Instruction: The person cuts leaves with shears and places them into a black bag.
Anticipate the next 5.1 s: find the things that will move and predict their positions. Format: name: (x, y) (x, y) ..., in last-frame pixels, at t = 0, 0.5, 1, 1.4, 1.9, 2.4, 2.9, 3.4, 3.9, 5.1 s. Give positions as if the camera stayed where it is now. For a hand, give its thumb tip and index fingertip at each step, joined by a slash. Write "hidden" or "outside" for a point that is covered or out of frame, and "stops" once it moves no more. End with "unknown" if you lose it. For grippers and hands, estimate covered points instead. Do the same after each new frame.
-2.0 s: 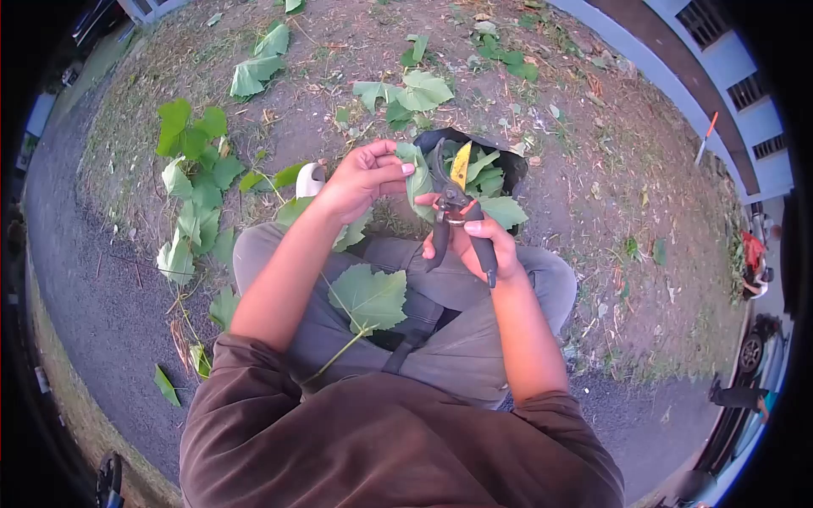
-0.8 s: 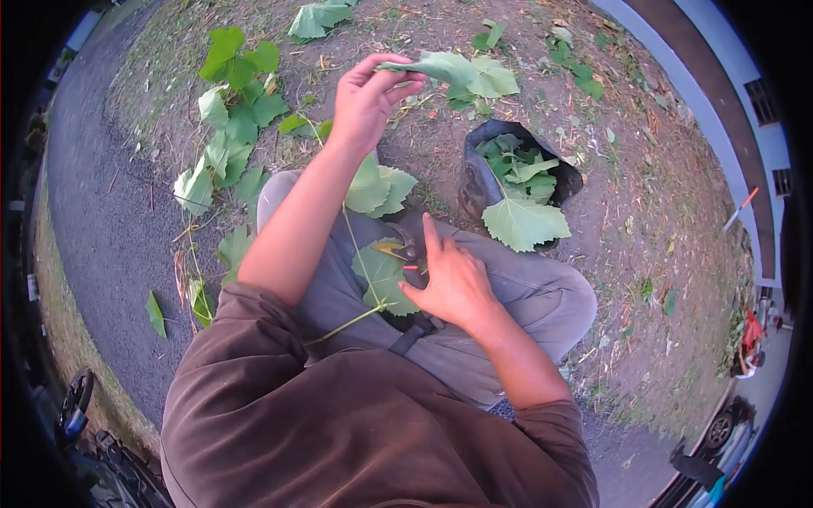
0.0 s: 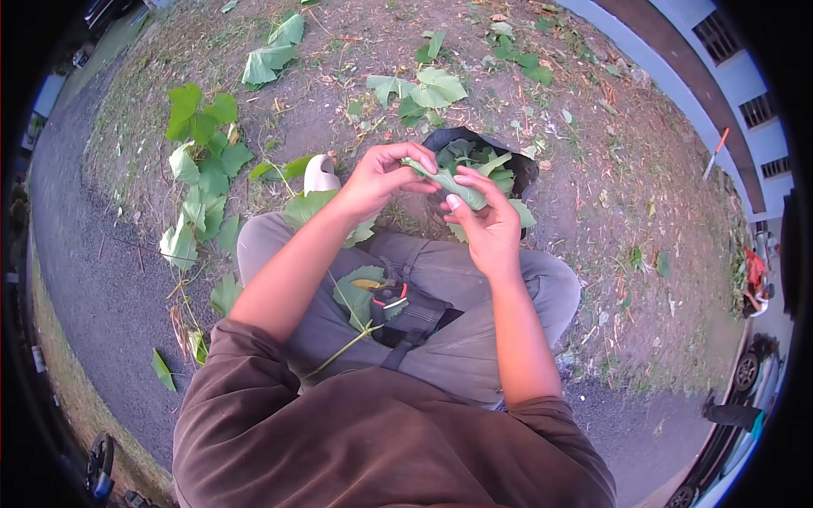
pruning shears with yellow blade: (391, 300) (391, 300) (391, 300) (391, 300) (391, 300) (391, 300) (391, 300) (391, 300) (390, 297) (348, 484)
folded green leaf: (451, 184) (451, 193) (450, 184) (449, 191) (447, 183) (451, 183) (433, 202) (433, 172) (411, 134) (387, 160)
left hand: (417, 173)/(430, 169) (430, 199)/(441, 187) (433, 182)/(437, 173) (432, 190)/(441, 179) (432, 181)/(438, 176) (435, 182)/(438, 175) (420, 210)/(438, 184) (419, 181)/(420, 172) (402, 149)/(401, 135) (382, 159)/(383, 144)
right hand: (454, 200)/(457, 177) (461, 200)/(452, 193) (457, 194)/(456, 187) (453, 196)/(462, 171) (470, 188)/(471, 172) (468, 192)/(478, 172) (444, 214)/(444, 201) (441, 204)/(465, 165) (396, 316)/(409, 287) outside/(351, 475)

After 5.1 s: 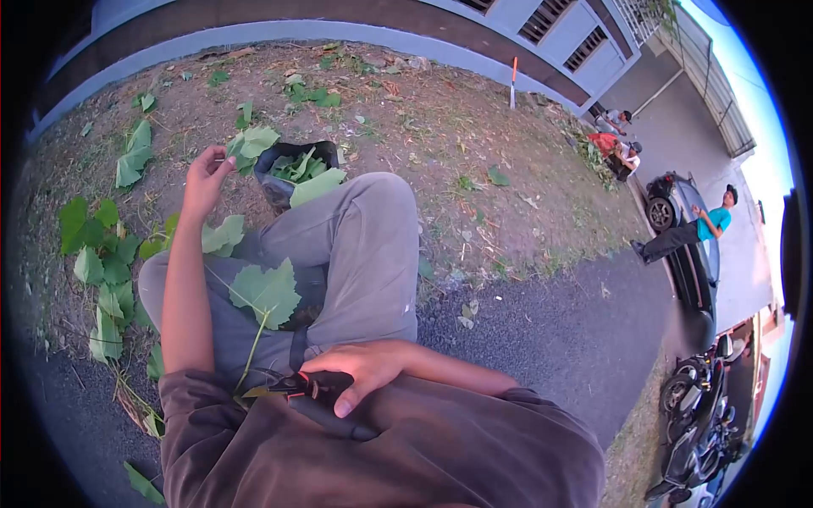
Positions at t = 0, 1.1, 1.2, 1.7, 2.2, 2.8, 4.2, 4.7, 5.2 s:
pruning shears with yellow blade: (302, 386) (295, 163) (290, 159) (292, 180) (291, 185) (295, 179) (291, 187) stops
folded green leaf: (235, 160) (253, 155) (246, 156) (278, 154) (284, 164) (283, 160) (279, 154) (285, 162) (280, 154)
left hand: (232, 158)/(231, 154) (251, 161)/(249, 159) (242, 163)/(240, 164) (273, 156)/(272, 160) (281, 167)/(279, 171) (278, 160)/(282, 160) (269, 159)/(271, 156) (281, 163)/(281, 162) (270, 158)/(270, 156)
right hand: (336, 413)/(305, 386) (323, 159)/(282, 166) (311, 160)/(273, 161) (284, 188)/(277, 181) stops

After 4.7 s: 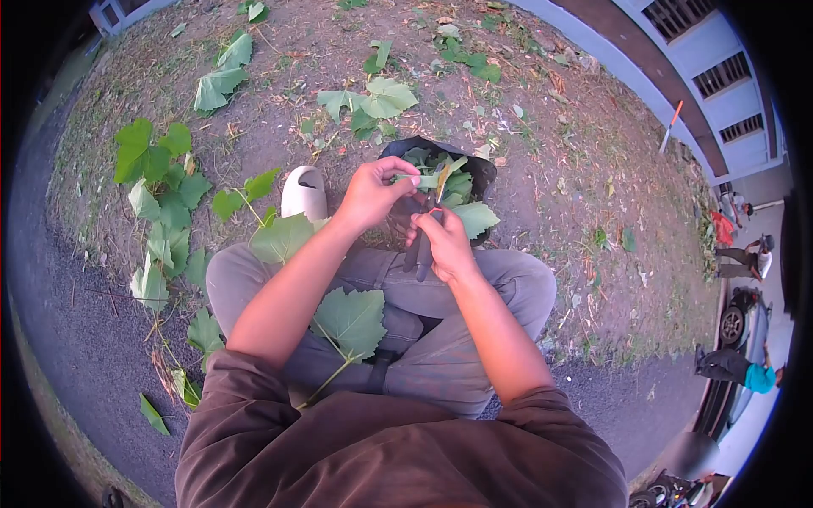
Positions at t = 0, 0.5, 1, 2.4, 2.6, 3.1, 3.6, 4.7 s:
left hand: (418, 181)/(419, 177) (404, 166)/(405, 161) (408, 177)/(408, 171) (408, 172)/(408, 164) (410, 171)/(411, 161) (419, 186)/(419, 180) (410, 169)/(414, 158) (409, 171)/(413, 164)

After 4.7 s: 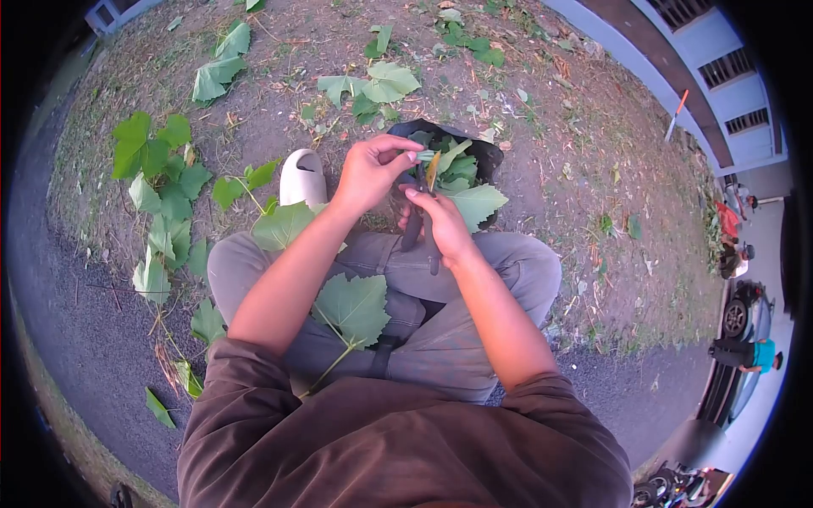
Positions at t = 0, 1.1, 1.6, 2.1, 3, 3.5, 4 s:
pruning shears with yellow blade: (424, 196) (425, 196) (430, 199) (439, 192) (489, 247) (571, 220) (550, 196)
broad serrated green leaf: (479, 204) (479, 204) (479, 204) (479, 204) (479, 204) (479, 204) (462, 210)
leafy vine branch: (351, 309) (351, 309) (351, 309) (351, 309) (350, 333) (346, 342) (348, 311)
left hand: (412, 153)/(416, 147) (412, 154)/(412, 143) (419, 165)/(419, 153) (414, 156)/(416, 145) (364, 396)/(359, 381) (427, 327)/(416, 303) (436, 190)/(440, 184)
right hand: (412, 191)/(402, 190) (410, 191)/(403, 195) (406, 197)/(405, 196) (436, 176)/(415, 182) (492, 207)/(462, 204) (579, 197)/(559, 183) (553, 180)/(533, 171)

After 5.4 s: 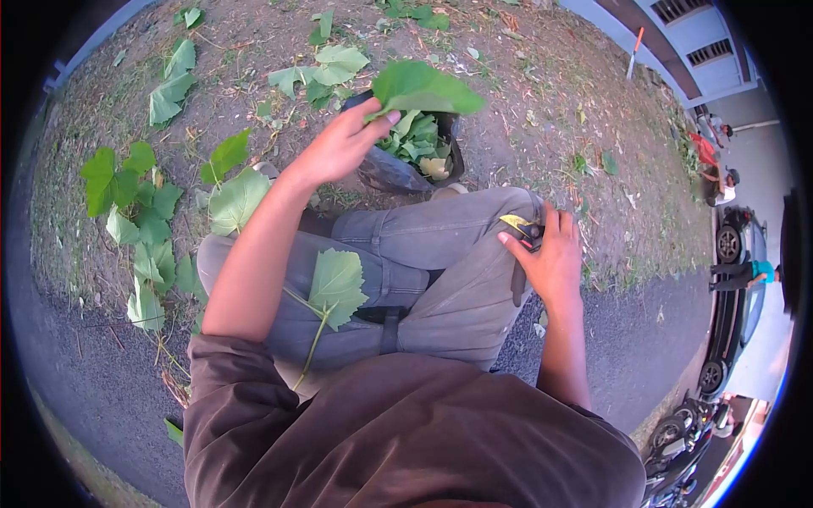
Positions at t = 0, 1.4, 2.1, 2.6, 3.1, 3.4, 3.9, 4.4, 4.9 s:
broad serrated green leaf: (426, 90) (414, 126) (393, 109) (391, 118) (395, 119) (388, 122) (368, 128) (374, 131) (368, 144)
left hand: (395, 114)/(397, 114) (383, 140)/(383, 143) (381, 140)/(380, 130) (386, 146)/(387, 126) (391, 142)/(394, 134) (391, 143)/(390, 136) (376, 137)/(376, 128) (374, 139)/(380, 133) (363, 139)/(368, 132)
right hand: (511, 234)/(547, 206) (432, 141)/(431, 140) (390, 161)/(393, 145) (396, 156)/(398, 146) (403, 152)/(411, 145) (395, 156)/(395, 147) (389, 162)/(392, 143) (395, 155)/(399, 146) (389, 160)/(391, 153)

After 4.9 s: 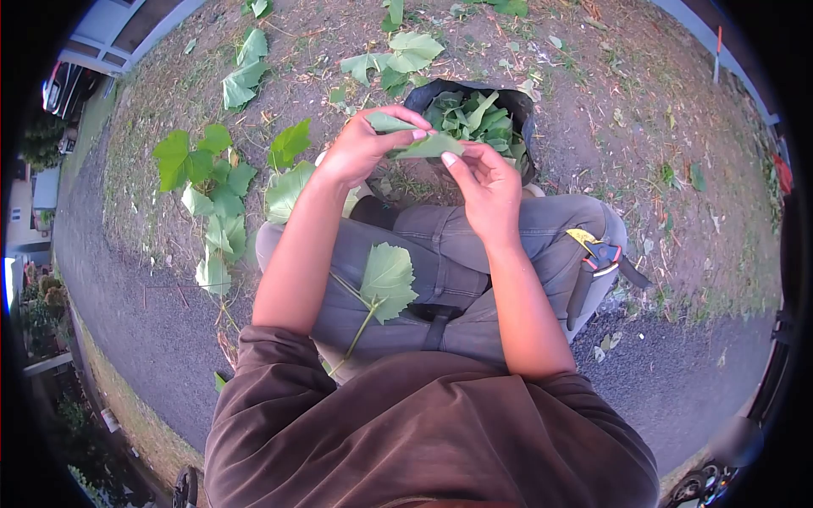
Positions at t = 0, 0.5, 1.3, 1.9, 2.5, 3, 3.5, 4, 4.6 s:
broad serrated green leaf: (423, 141) (430, 146) (441, 147) (443, 143) (431, 142) (439, 146) (450, 134) stops
left hand: (419, 135)/(425, 127) (415, 145)/(426, 132) (406, 161)/(426, 141) (430, 160)/(423, 147) (421, 142)/(420, 144) (421, 147)/(417, 140) (429, 140)/(419, 118) (422, 155)/(424, 132) (428, 153)/(427, 138)
right hand: (446, 158)/(450, 150) (455, 156)/(460, 149) (462, 155)/(465, 149) (466, 152)/(468, 149) (462, 156)/(465, 151) (459, 157)/(458, 147) (478, 147)/(469, 148) (467, 153)/(459, 151) (477, 149)/(470, 146)

